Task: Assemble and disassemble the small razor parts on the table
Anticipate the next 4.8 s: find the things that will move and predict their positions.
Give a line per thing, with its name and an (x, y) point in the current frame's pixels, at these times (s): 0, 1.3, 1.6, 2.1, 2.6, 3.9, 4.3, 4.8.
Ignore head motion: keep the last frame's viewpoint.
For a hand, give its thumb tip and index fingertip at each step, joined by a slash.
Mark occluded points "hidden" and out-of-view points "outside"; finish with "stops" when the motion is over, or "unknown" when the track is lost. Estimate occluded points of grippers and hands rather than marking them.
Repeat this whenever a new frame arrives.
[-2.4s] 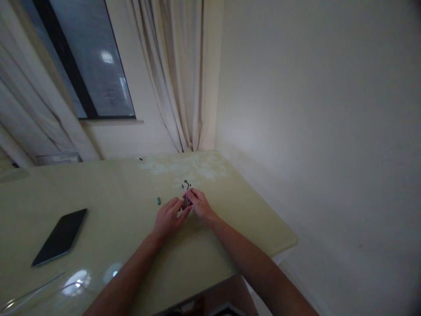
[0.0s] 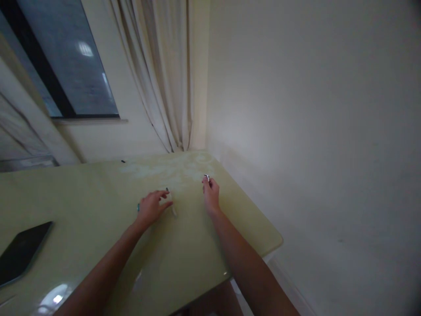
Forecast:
black and silver razor handle: (209, 183) (180, 207) (178, 208) (182, 199) (178, 207) (178, 209) (178, 207) (178, 205)
dark green razor cartridge: (139, 207) (167, 206) (166, 204) (161, 196) (166, 203) (165, 206) (165, 205) (161, 203)
left hand: (171, 202)/(170, 194) (171, 203)/(176, 203) (171, 204)/(173, 198) (165, 204)/(165, 193) (169, 209)/(168, 198) (170, 213)/(169, 204) (169, 210)/(167, 201) (164, 208)/(165, 199)
right hand: (204, 177)/(202, 184) (173, 205)/(170, 202) (172, 207)/(168, 199) (176, 201)/(174, 200) (173, 206)/(172, 214) (172, 209)/(173, 217) (172, 207)/(174, 215) (172, 206)/(169, 208)

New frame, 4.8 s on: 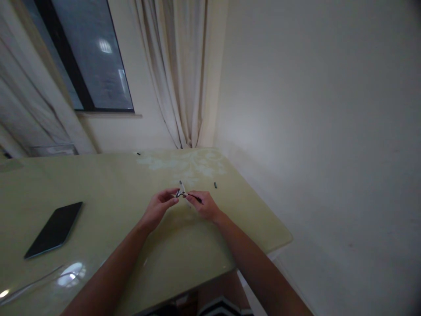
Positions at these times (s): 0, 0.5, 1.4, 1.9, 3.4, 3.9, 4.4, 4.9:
black and silver razor handle: (193, 197) (223, 179) (224, 187) stops
dark green razor cartridge: (215, 185) (215, 185) (214, 184) (213, 184) (190, 204) (181, 195) (179, 192) (176, 193)
dark green razor cartridge: (178, 193) (218, 171) (220, 179) stops
white toothbrush with dark bristles: (185, 191) (185, 191) (213, 181) (231, 179) (197, 199) (194, 192) (190, 192) (188, 196)
left hand: (180, 199)/(179, 191) (185, 209)/(193, 202) (204, 206)/(211, 205) (213, 188)/(213, 184) (193, 205)/(192, 196) (184, 197)/(182, 191) (182, 195)/(180, 191) (180, 195)/(179, 189)
right hand: (186, 197)/(183, 199) (220, 177)/(218, 180) (205, 177)/(203, 186) (226, 173)/(222, 178) (188, 198)/(190, 202) (192, 191)/(190, 195) (193, 194)/(188, 186) (191, 196)/(187, 189)

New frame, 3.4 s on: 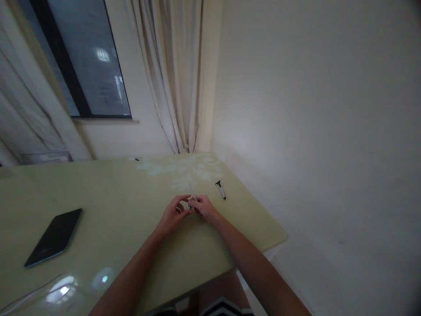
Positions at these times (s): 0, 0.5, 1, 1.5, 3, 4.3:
dark green razor cartridge: (189, 207) (180, 198) (179, 195) (176, 196) stops
white toothbrush with dark bristles: (197, 201) (192, 195) (190, 194) (188, 198) (187, 197) (189, 193)
left hand: (192, 208)/(191, 199) (183, 201)/(181, 195) (181, 199)/(180, 194) (180, 198)/(178, 193) (178, 198)/(178, 191) (176, 197)/(175, 192)
right hand: (187, 202)/(189, 206) (191, 195)/(189, 199) (192, 197)/(187, 189) (190, 199)/(186, 192) (188, 199)/(184, 191) (191, 196)/(188, 190)

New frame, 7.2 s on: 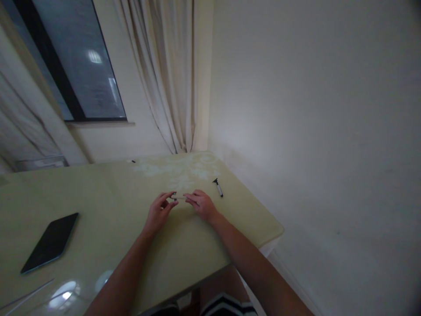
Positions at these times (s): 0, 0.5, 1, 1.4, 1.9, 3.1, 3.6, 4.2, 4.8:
black and silver razor handle: (219, 189) (219, 189) (219, 189) (219, 189) (219, 189) (219, 189) (216, 187) (171, 194) (169, 198)
dark green razor cartridge: (174, 197) (175, 196) (173, 195) (173, 196) (175, 198) (208, 188) (162, 199) (157, 201) (156, 200)
dark green razor cartridge: (215, 180) (215, 180) (215, 180) (215, 180) (215, 180) (215, 180) (212, 181) (166, 188) (163, 189)
white toothbrush with dark bristles: (185, 197) (189, 194) (187, 195) (187, 195) (195, 189) (229, 186) (225, 185) (225, 185) (216, 187)
left hand: (177, 201)/(176, 193) (176, 201)/(176, 193) (176, 200)/(175, 192) (175, 199)/(174, 193) (176, 201)/(175, 194) (210, 192)/(207, 188) (164, 200)/(163, 197) (159, 204)/(159, 200) (161, 201)/(160, 193)
right hand: (187, 200)/(184, 194) (189, 197)/(186, 193) (188, 198)/(186, 193) (187, 199)/(185, 194) (191, 191)/(188, 189) (223, 186)/(224, 183) (218, 188)/(219, 191) (169, 197)/(173, 197) (217, 189)/(214, 186)

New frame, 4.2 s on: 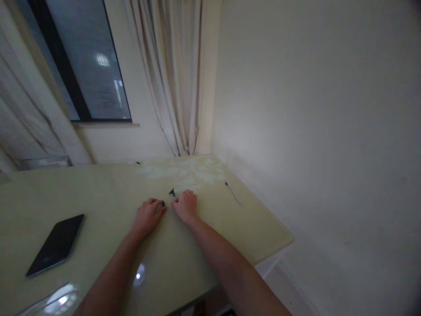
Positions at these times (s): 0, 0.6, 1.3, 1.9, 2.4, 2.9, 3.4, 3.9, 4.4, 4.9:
black and silver razor handle: (176, 197) (174, 201) (170, 201) (173, 204) (171, 201) (172, 203) (172, 203) (172, 203) (171, 203) (189, 202)
dark green razor cartridge: (171, 190) (168, 192) (166, 192) (168, 195) (167, 193) (168, 193) (168, 193) (168, 193) (168, 193) (181, 189)
white toothbrush with dark bristles: (234, 194) (223, 192) (193, 199) (194, 197) (185, 200) stops
left hand: (164, 207)/(164, 203) (166, 204)/(165, 196) (176, 213)/(176, 207) (178, 216)/(180, 210) (174, 214)/(177, 209) (161, 205)/(157, 199) (159, 208)/(157, 202) (160, 207)/(156, 202) (174, 210)/(169, 218) (178, 207)/(177, 205)
right hand: (174, 200)/(178, 201) (222, 193)/(219, 190) (191, 201)/(189, 199) (194, 201)/(189, 196) (181, 210)/(180, 211) (177, 212)/(182, 204) (177, 213)/(180, 206) (180, 211)/(181, 211) (184, 201)/(184, 200) (183, 195)/(180, 199)

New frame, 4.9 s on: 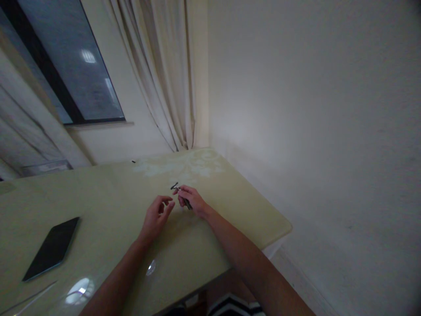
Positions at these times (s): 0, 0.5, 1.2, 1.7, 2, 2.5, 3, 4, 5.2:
black and silver razor handle: (184, 197) (181, 205) (222, 181) (215, 181) (203, 189) (199, 192) (195, 194) stops
dark green razor cartridge: (156, 202) (156, 202) (156, 202) (155, 203) (155, 203) (162, 204) (173, 193) (180, 194) (180, 194)
dark green razor cartridge: (174, 185) (168, 201) (210, 185) (213, 186) stops
left hand: (173, 203)/(173, 201) (171, 205)/(170, 198) (213, 190)/(209, 187) (170, 196)/(169, 196) (162, 200)/(156, 196) (164, 207)/(164, 202) (176, 196)/(173, 189) (183, 199)/(181, 189) (184, 199)/(182, 189)
right hand: (176, 191)/(174, 194) (174, 199)/(176, 209) (228, 168)/(221, 175) (218, 170)/(212, 174) (201, 179)/(197, 183) (196, 180)/(192, 189) (186, 187)/(186, 191) (182, 196)/(182, 197) (182, 197)/(181, 196)

